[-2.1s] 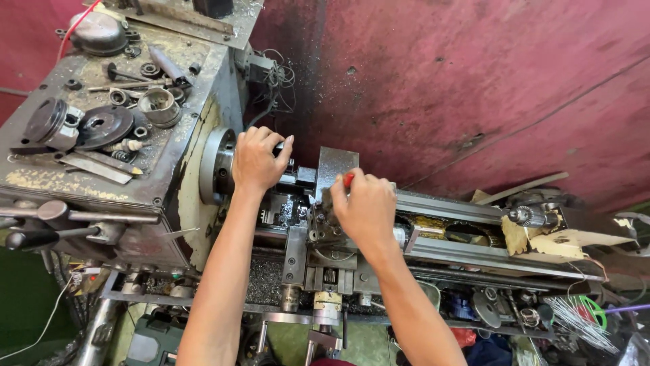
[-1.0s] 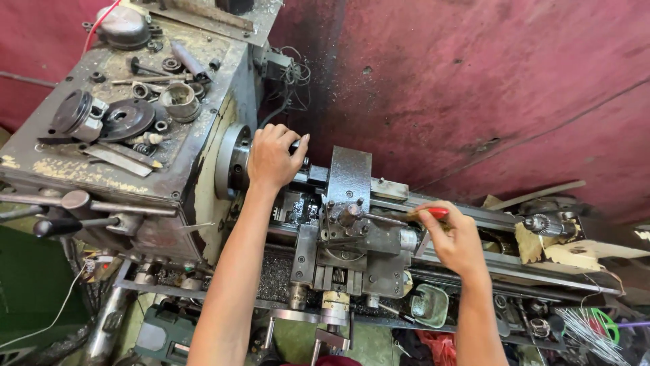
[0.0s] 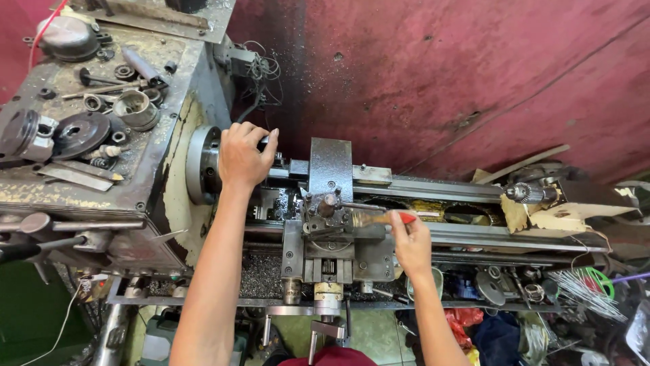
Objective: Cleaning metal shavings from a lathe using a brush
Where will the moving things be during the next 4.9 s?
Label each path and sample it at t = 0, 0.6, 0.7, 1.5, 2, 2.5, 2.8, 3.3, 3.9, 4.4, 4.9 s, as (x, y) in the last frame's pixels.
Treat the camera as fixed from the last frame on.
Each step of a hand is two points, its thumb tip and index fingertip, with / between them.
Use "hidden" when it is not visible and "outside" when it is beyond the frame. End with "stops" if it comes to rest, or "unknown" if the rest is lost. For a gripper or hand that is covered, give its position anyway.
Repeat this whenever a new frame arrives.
paintbrush with red-tipped wooden handle: (383, 219) (383, 217) (385, 229) (383, 244) (383, 246) (385, 247) (425, 253) (420, 249) (413, 243) (380, 207) (384, 208)
right hand: (392, 213)/(387, 215) (392, 213)/(385, 216) (395, 226)/(388, 228) (400, 244)/(394, 242) (397, 248)/(393, 246) (400, 252)/(398, 245) (436, 255)/(433, 253) (431, 250)/(427, 247) (426, 245)/(422, 242) (385, 207)/(379, 206) (390, 208)/(382, 207)

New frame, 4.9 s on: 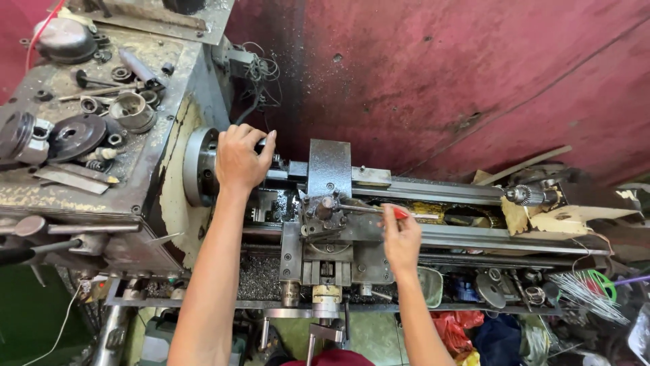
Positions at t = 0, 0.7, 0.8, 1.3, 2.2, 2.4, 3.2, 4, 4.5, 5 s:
paintbrush with red-tipped wooden handle: (383, 211) (372, 239) (370, 255) (364, 251) (363, 232) (366, 259) (381, 248) (380, 233) (382, 226) (391, 226)
right hand: (389, 212)/(381, 211) (369, 247)/(365, 234) (371, 271)/(365, 256) (364, 266)/(359, 251) (366, 248)/(359, 235) (372, 277)/(363, 262) (382, 262)/(377, 247) (380, 246)/(376, 238) (383, 241)/(378, 222) (392, 242)/(387, 223)

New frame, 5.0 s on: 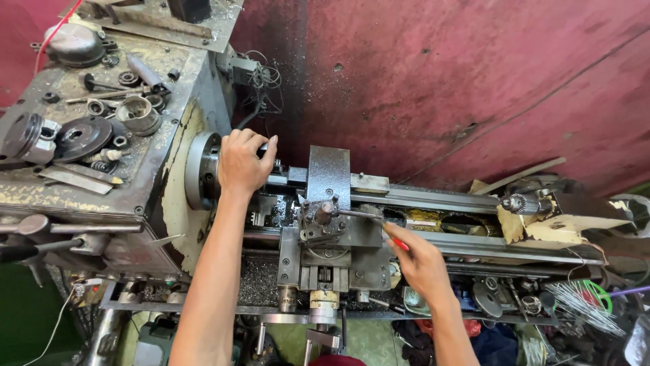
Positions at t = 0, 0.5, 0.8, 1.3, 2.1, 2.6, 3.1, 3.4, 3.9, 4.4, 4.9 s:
paintbrush with red-tipped wooden handle: (390, 232) (395, 246) (385, 246) (416, 215) (399, 176) (396, 176) (379, 174) (415, 174) (412, 178) (388, 177) (377, 163)
right hand: (390, 249)/(386, 230) (394, 262)/(390, 241) (383, 257)/(380, 245) (423, 222)/(418, 218) (409, 165)/(411, 171) (406, 167)/(410, 173) (391, 166)/(395, 171) (421, 166)/(424, 172) (421, 171)/(424, 175) (401, 169)/(405, 174) (385, 158)/(386, 160)

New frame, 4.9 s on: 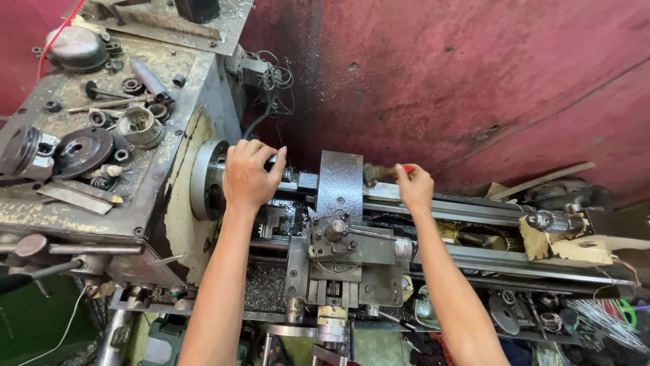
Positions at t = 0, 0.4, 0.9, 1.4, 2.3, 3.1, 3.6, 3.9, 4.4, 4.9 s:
paintbrush with red-tipped wooden handle: (390, 172) (386, 184) (386, 181) (390, 182) (403, 177) (402, 179) (413, 181) (406, 181) (414, 185) (417, 181)
right hand: (398, 168)/(400, 169) (393, 176)/(394, 181) (392, 174)/(391, 180) (397, 174)/(396, 179) (413, 169)/(413, 174) (415, 169)/(414, 174) (424, 172)/(424, 177) (418, 174)/(416, 177) (428, 178)/(425, 181) (428, 176)/(425, 181)

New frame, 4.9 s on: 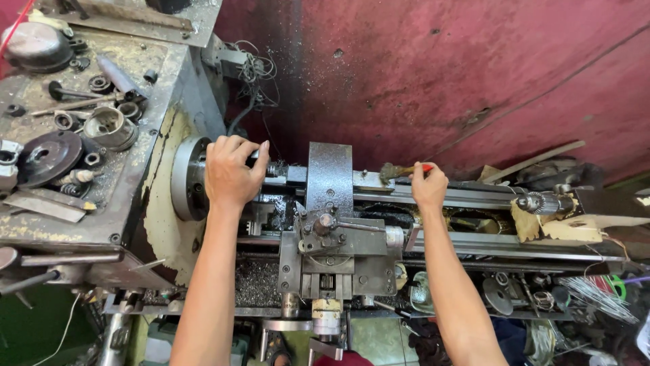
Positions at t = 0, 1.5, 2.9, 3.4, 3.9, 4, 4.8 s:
paintbrush with red-tipped wooden handle: (406, 171) (404, 178) (415, 172) (412, 169) (403, 172) (391, 175) (408, 173)

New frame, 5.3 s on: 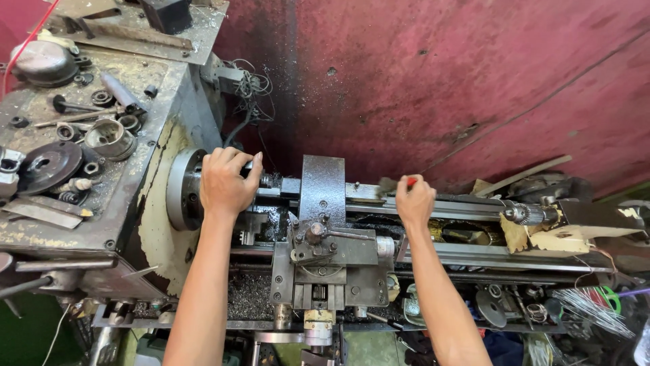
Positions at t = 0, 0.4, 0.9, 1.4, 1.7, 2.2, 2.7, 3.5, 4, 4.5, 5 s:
paintbrush with red-tipped wooden handle: (397, 185) (404, 185) (399, 184) (384, 185) (409, 184) (404, 181) (397, 180) (406, 186) stops
right hand: (405, 179)/(405, 183) (410, 179)/(411, 182) (406, 179)/(408, 182) (395, 179)/(395, 183) (414, 180)/(417, 183) (411, 177)/(413, 180) (409, 177)/(408, 181) (414, 182)/(418, 186) stops

